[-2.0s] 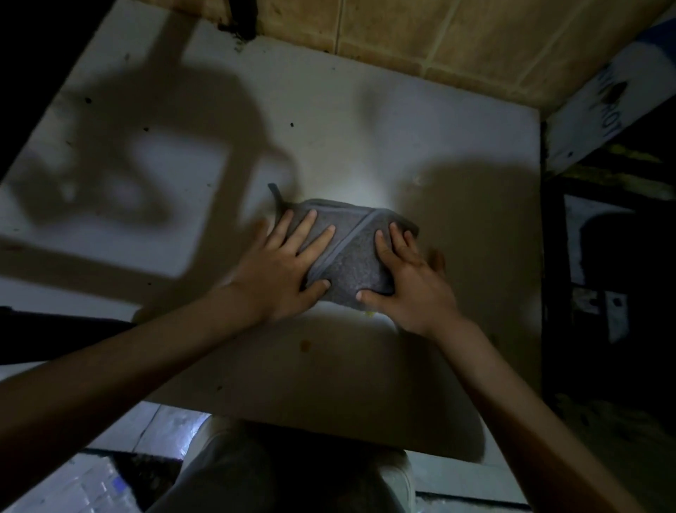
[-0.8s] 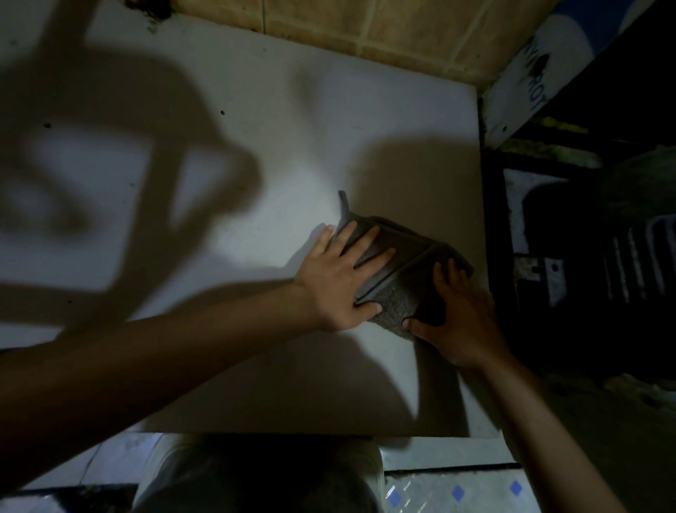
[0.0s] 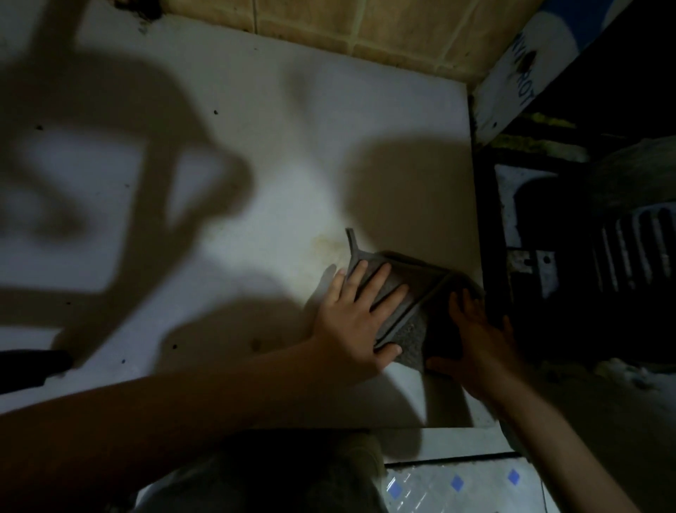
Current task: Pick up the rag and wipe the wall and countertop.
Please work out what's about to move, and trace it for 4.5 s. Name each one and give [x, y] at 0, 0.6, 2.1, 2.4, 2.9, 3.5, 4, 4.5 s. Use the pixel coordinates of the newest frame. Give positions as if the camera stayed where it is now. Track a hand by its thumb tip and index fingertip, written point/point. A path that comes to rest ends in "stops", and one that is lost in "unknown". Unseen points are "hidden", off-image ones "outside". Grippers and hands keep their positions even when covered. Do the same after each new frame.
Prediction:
grey cloth rag: [412, 307] [407, 315] [292, 320] [260, 329] [227, 332] [219, 334] [226, 333] [229, 331]
left hand: [401, 344]/[393, 292] [395, 347]/[386, 298] [273, 369]/[263, 303] [245, 365]/[227, 311] [201, 368]/[185, 312] [195, 354]/[162, 291] [200, 360]/[196, 326] [202, 366]/[205, 333]
right hand: [423, 350]/[453, 282] [431, 357]/[445, 280] [324, 365]/[324, 276] [298, 368]/[291, 279] [259, 377]/[250, 284] [238, 335]/[257, 252] [243, 343]/[250, 285] [260, 333]/[232, 311]

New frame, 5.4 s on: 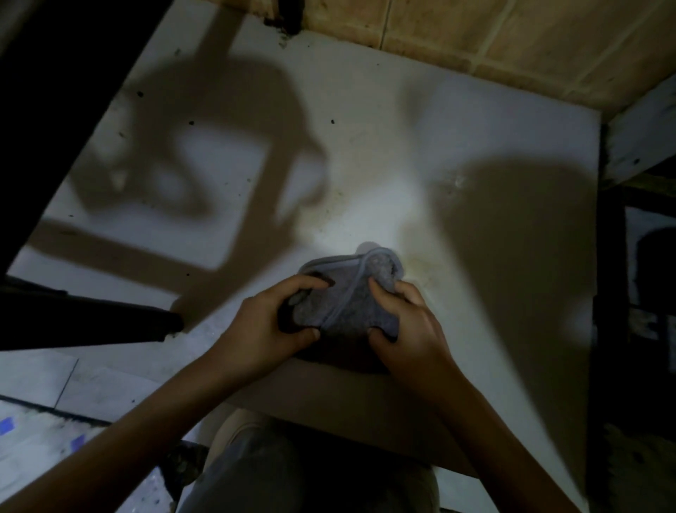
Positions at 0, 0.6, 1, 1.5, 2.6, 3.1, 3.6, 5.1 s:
grey cloth rag: [345, 309] [384, 261] [393, 252] [412, 256] hidden hidden hidden hidden
left hand: [323, 330]/[332, 284] [370, 285]/[362, 228] [376, 273]/[376, 217] [381, 289]/[378, 219] unknown
right hand: [368, 322]/[369, 269] [394, 294]/[409, 230] [406, 290]/[417, 222] [430, 309]/[440, 224] unknown

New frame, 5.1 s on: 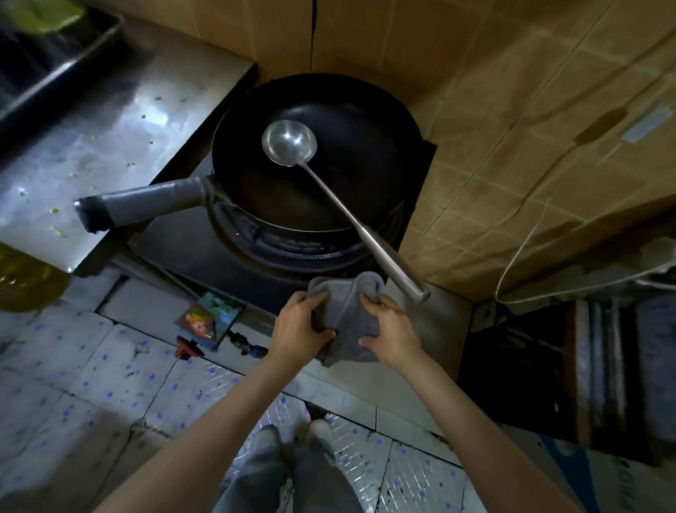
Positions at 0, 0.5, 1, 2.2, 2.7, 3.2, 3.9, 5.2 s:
grey cloth rag: [346, 317] [336, 318] [278, 309] [179, 261] [162, 238] [147, 227] [61, 205] [38, 198]
left hand: [335, 329]/[324, 286] [317, 329]/[309, 289] [255, 319]/[253, 278] [149, 258]/[158, 228] [131, 243]/[143, 208] [116, 229]/[127, 196] [31, 209]/[43, 172] [5, 202]/[37, 169]
right hand: [358, 337]/[358, 288] [350, 331]/[353, 291] [291, 327]/[299, 283] [196, 271]/[208, 237] [192, 262]/[208, 245] [160, 241]/[182, 206] [59, 231]/[103, 183] [36, 225]/[80, 183]

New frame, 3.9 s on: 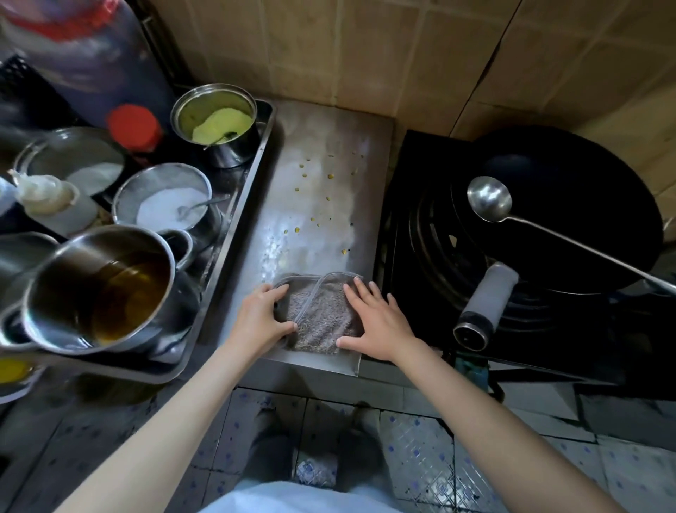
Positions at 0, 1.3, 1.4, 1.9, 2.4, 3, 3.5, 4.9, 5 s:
grey cloth rag: [319, 312] [295, 310] [294, 306] [291, 297] [286, 308] [298, 271] [308, 241] [321, 183] [322, 180]
left hand: [297, 324]/[285, 282] [283, 325]/[279, 281] [282, 321]/[279, 276] [279, 313]/[272, 272] [281, 321]/[266, 278] [294, 283]/[280, 244] [304, 250]/[290, 214] [316, 187]/[303, 157] [316, 184]/[303, 154]
right hand: [335, 340]/[345, 280] [303, 338]/[317, 284] [301, 333]/[315, 279] [294, 323]/[308, 272] [292, 329]/[304, 279] [307, 287]/[315, 245] [316, 255]/[324, 216] [330, 194]/[335, 160] [331, 191]/[335, 158]

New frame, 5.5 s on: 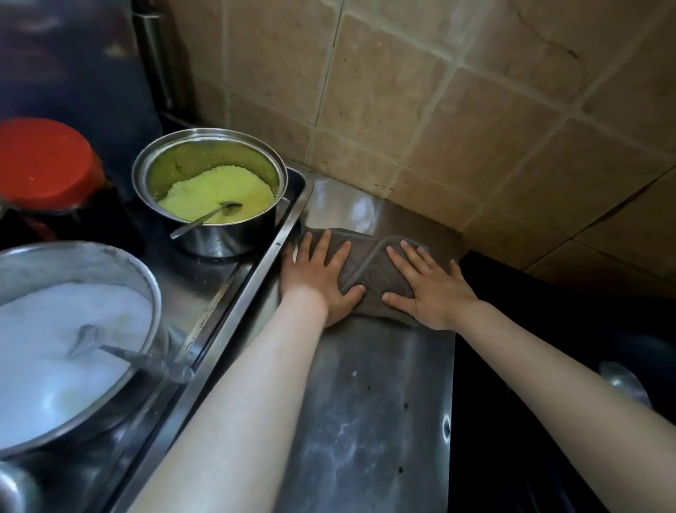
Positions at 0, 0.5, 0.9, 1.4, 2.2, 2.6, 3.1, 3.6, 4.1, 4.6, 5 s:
grey cloth rag: [368, 275] [387, 252] [398, 249] [397, 275] [387, 317] [380, 343] [363, 390] [337, 465] outside outside outside
left hand: [363, 281]/[347, 233] [382, 256]/[369, 215] [395, 255]/[385, 214] [393, 282]/[386, 237] [379, 336]/[372, 281] [369, 363]/[365, 302] [350, 418]/[349, 343] [317, 507]/[321, 410] outside outside outside
right hand: [380, 293]/[389, 245] [394, 269]/[406, 228] [405, 268]/[421, 230] [402, 298]/[423, 256] [389, 350]/[416, 301] [382, 383]/[413, 325] [363, 437]/[401, 368] outside/[381, 442] outside outside outside

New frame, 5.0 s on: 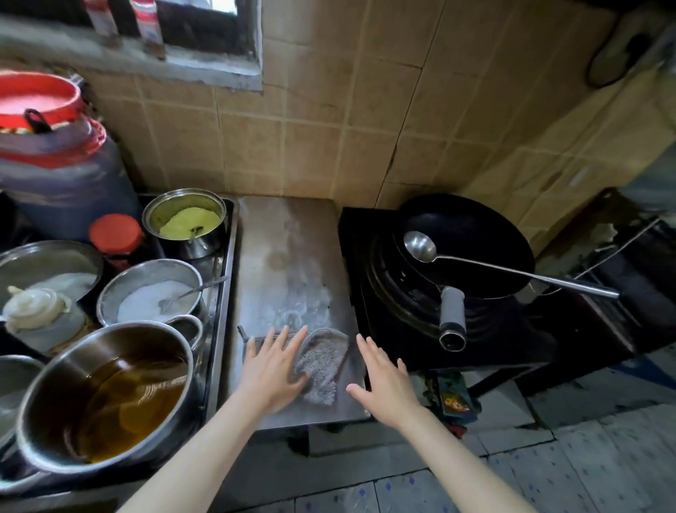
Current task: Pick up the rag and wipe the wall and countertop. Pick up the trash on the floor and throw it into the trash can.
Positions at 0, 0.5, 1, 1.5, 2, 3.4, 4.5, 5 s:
left hand: [314, 366]/[306, 320] [362, 371]/[357, 332] [470, 429]/[460, 391] [550, 461]/[547, 434] [602, 503]/[606, 483] outside outside [622, 487]/[620, 483]
right hand: [347, 380]/[360, 330] [409, 394]/[420, 345] [511, 457]/[515, 418] outside/[602, 504] outside outside outside outside

